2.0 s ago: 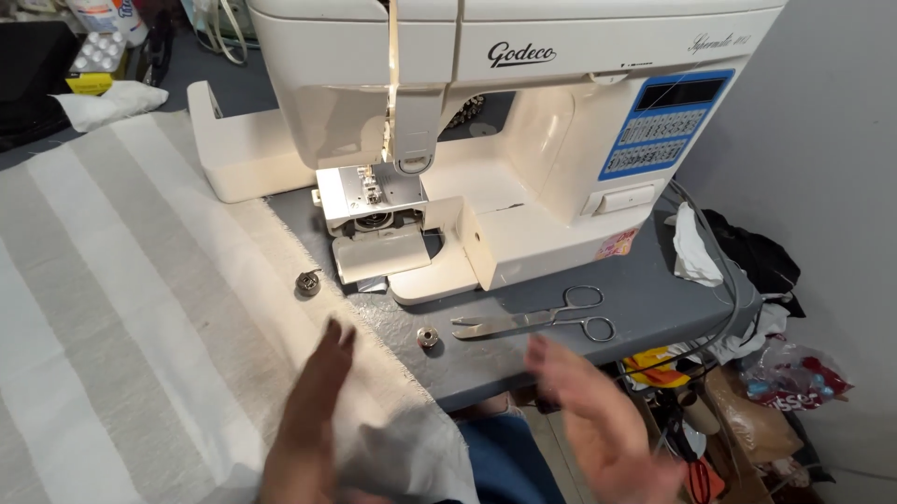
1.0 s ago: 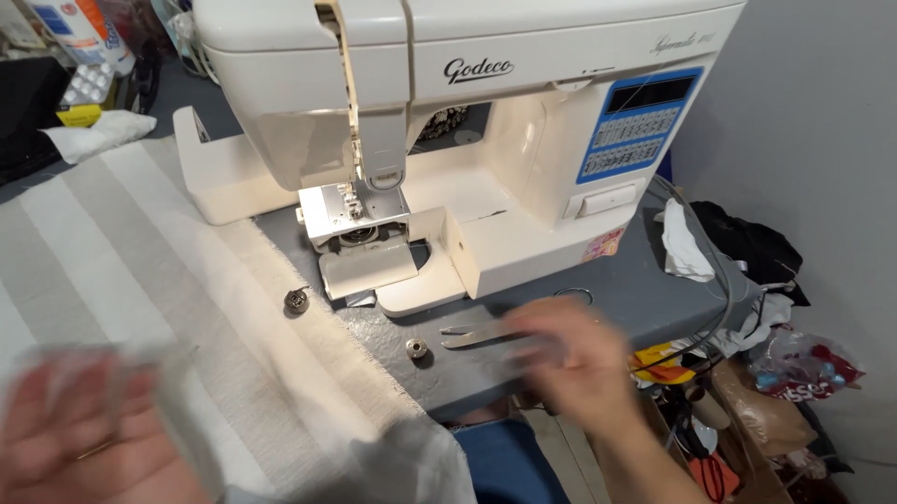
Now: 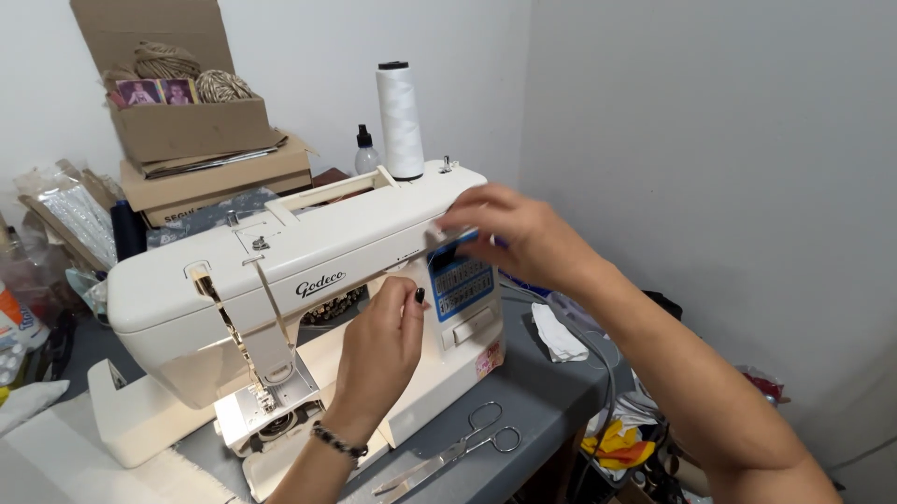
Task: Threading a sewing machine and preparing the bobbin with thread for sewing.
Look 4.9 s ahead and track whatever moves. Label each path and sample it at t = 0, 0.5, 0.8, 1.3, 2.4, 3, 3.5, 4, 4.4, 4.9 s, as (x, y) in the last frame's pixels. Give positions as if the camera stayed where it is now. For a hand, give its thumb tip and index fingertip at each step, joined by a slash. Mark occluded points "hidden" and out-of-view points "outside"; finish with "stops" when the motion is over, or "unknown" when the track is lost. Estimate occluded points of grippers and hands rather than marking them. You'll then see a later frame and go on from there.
strand of white thread: (442, 269) (446, 210) (407, 204) (383, 217) (336, 160) (377, 254) (389, 261) (389, 258) (393, 258) (403, 272)
left hand: (417, 298)/(422, 304) (407, 307)/(430, 285) (365, 294)/(393, 284) (297, 285)/(324, 289) (123, 303)/(149, 291) (211, 415)/(261, 350) (218, 440)/(275, 378) (237, 441)/(289, 378) (241, 414)/(280, 375) (242, 454)/(310, 393)
right hand: (461, 244)/(442, 227) (463, 103)/(469, 109) (424, 119)/(454, 129) (434, 140)/(443, 149) (557, 47)/(546, 52) (441, 164)/(448, 166) (442, 160)/(456, 164) (448, 140)/(436, 149) (440, 152)/(446, 158) (441, 159)/(436, 162)

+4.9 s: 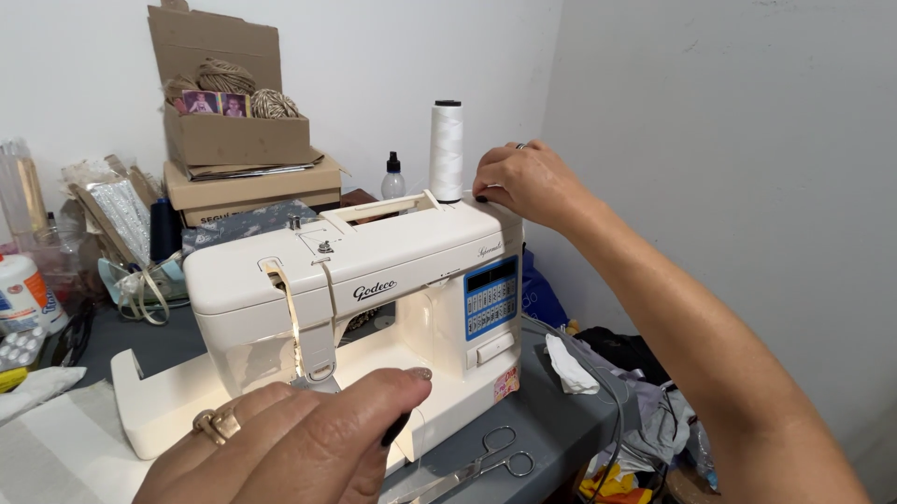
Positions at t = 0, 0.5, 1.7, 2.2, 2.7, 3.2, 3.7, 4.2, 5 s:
strand of white thread: (453, 287) (459, 262) hidden outside (534, 469) outside outside (376, 436) outside
left hand: (340, 427)/(411, 376) (357, 402)/(412, 375) outside/(541, 441) outside outside outside outside outside outside
right hand: (483, 190)/(478, 192) (496, 144)/(497, 149) (630, 246)/(643, 218) outside outside outside outside (429, 491)/(414, 498) outside

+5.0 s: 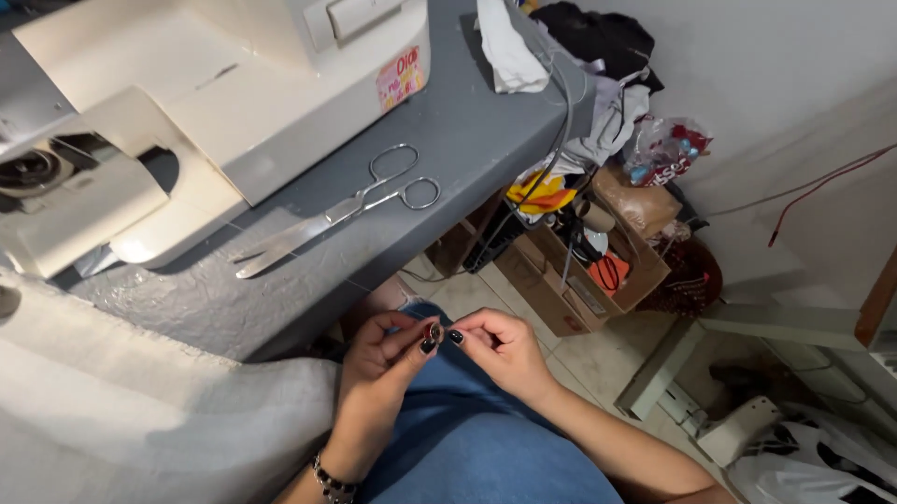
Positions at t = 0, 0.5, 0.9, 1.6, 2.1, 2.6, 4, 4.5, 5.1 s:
small metal bobbin with red thread: (433, 333) (423, 344) (423, 358) (423, 362) (422, 361) (421, 365) (424, 370) (425, 374) (453, 419)
strand of white thread: (350, 287) (321, 286) (324, 293) (329, 296) (330, 293) (325, 294) (327, 300) (325, 301) (369, 354)
left hand: (429, 342)/(412, 327) (424, 360)/(415, 339) (420, 371)/(398, 363) (422, 374)/(391, 371) (424, 377)/(392, 372) (418, 378)/(394, 377) (422, 385)/(395, 385) (423, 386)/(391, 388) (454, 418)/(417, 410)
right hand: (456, 334)/(451, 333) (437, 344)/(431, 344) (439, 363)/(440, 364) (444, 376)/(438, 376) (439, 375)/(441, 377) (435, 364)/(442, 368) (439, 385)/(432, 383) (448, 411)/(437, 411) (446, 443)/(432, 402)

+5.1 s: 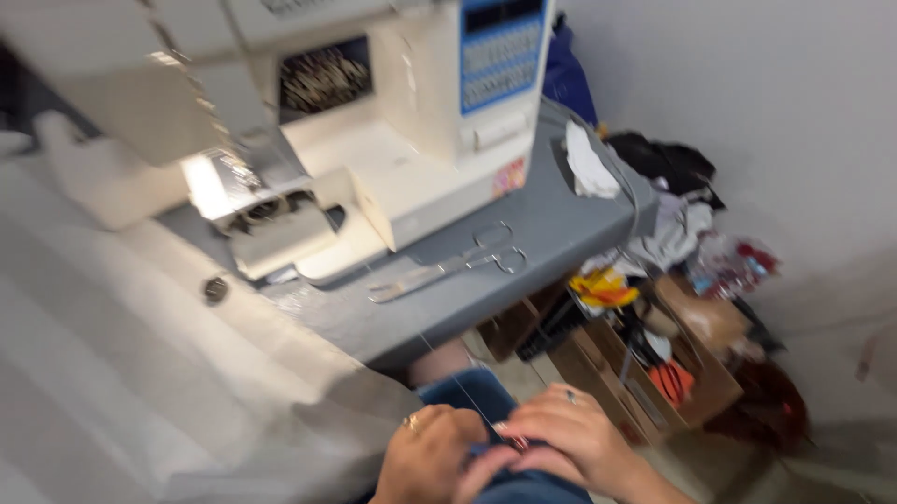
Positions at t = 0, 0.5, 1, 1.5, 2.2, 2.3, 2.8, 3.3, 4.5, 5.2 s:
small metal bobbin with red thread: (520, 442) (486, 423) (450, 401) (618, 277) outside outside outside outside outside outside
strand of white thread: (455, 378) (530, 409) (398, 363) (469, 322) outside outside outside outside outside outside
left hand: (517, 450)/(488, 434) (482, 378)/(486, 371) (305, 274)/(284, 297) (342, 349)/(301, 371) outside outside outside outside outside outside
right hand: (511, 465)/(503, 426) (610, 451)/(580, 439) (441, 423)/(431, 394) (618, 288)/(588, 267) outside outside outside outside outside outside

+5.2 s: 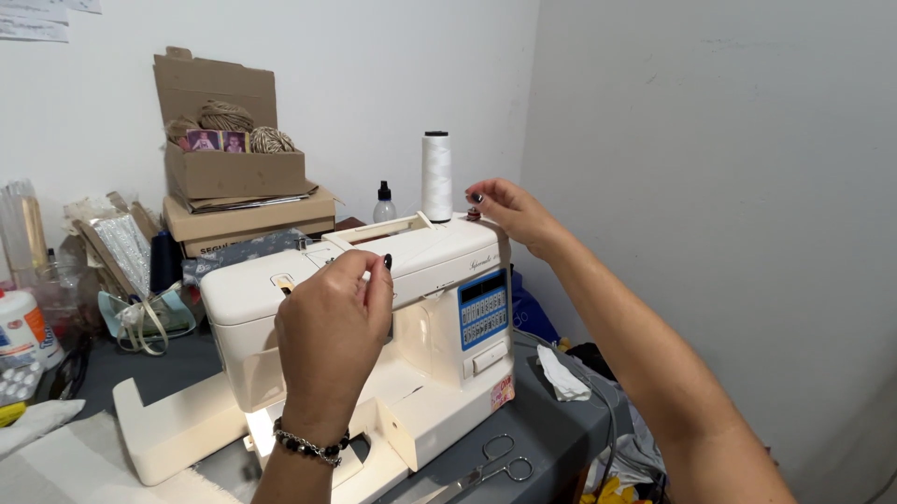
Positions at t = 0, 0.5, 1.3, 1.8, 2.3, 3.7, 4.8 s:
strand of white thread: (430, 238) (432, 236) (421, 224) (413, 225) (425, 233) (433, 242) (421, 198)
left hand: (372, 266)/(378, 271) (370, 267)/(376, 263) (349, 246)/(357, 246) (337, 242)/(348, 244) (366, 261)/(372, 269) (389, 282)/(395, 281) (345, 247)/(360, 237)
right hand: (472, 198)/(469, 192) (493, 208)/(484, 232) (479, 197)/(468, 189) (492, 202)/(487, 226) (477, 189)/(465, 197) (484, 180)/(470, 185) (485, 166)/(487, 160)

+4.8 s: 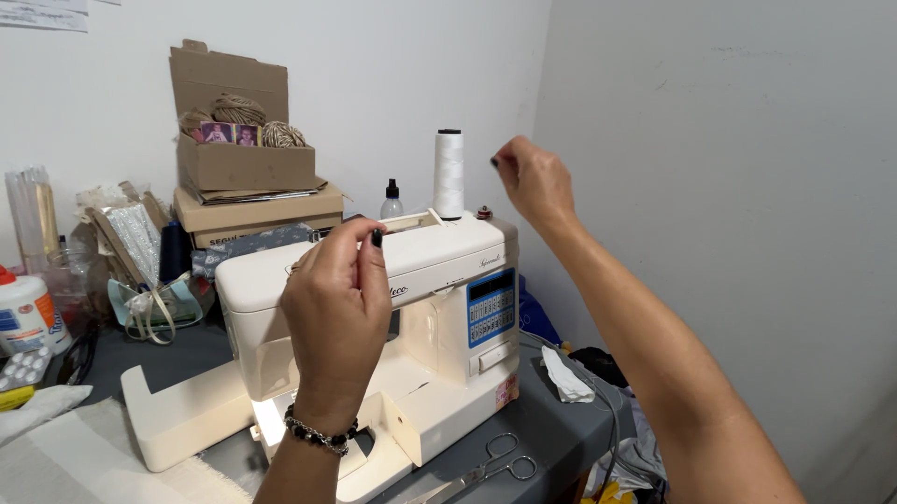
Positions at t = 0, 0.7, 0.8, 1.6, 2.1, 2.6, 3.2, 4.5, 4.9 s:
strand of white thread: (437, 196) (467, 253) (475, 265) (431, 247) (433, 243) (443, 244) (453, 246) (451, 239) (493, 260)
left hand: (365, 240)/(380, 230) (440, 298)/(420, 325) (450, 315)/(429, 345) (366, 289)/(362, 295) (370, 279)/(365, 286) (390, 277)/(382, 288) (416, 281)/(411, 284) (412, 282)/(420, 275) (484, 312)/(494, 300)
right hand: (500, 166)/(501, 161) (499, 226)/(495, 227) (505, 227)/(497, 224) (499, 192)/(482, 207) (485, 191)/(472, 214) (497, 199)/(489, 217) (501, 194)/(489, 213) (491, 193)/(484, 213) (487, 212)/(483, 203)

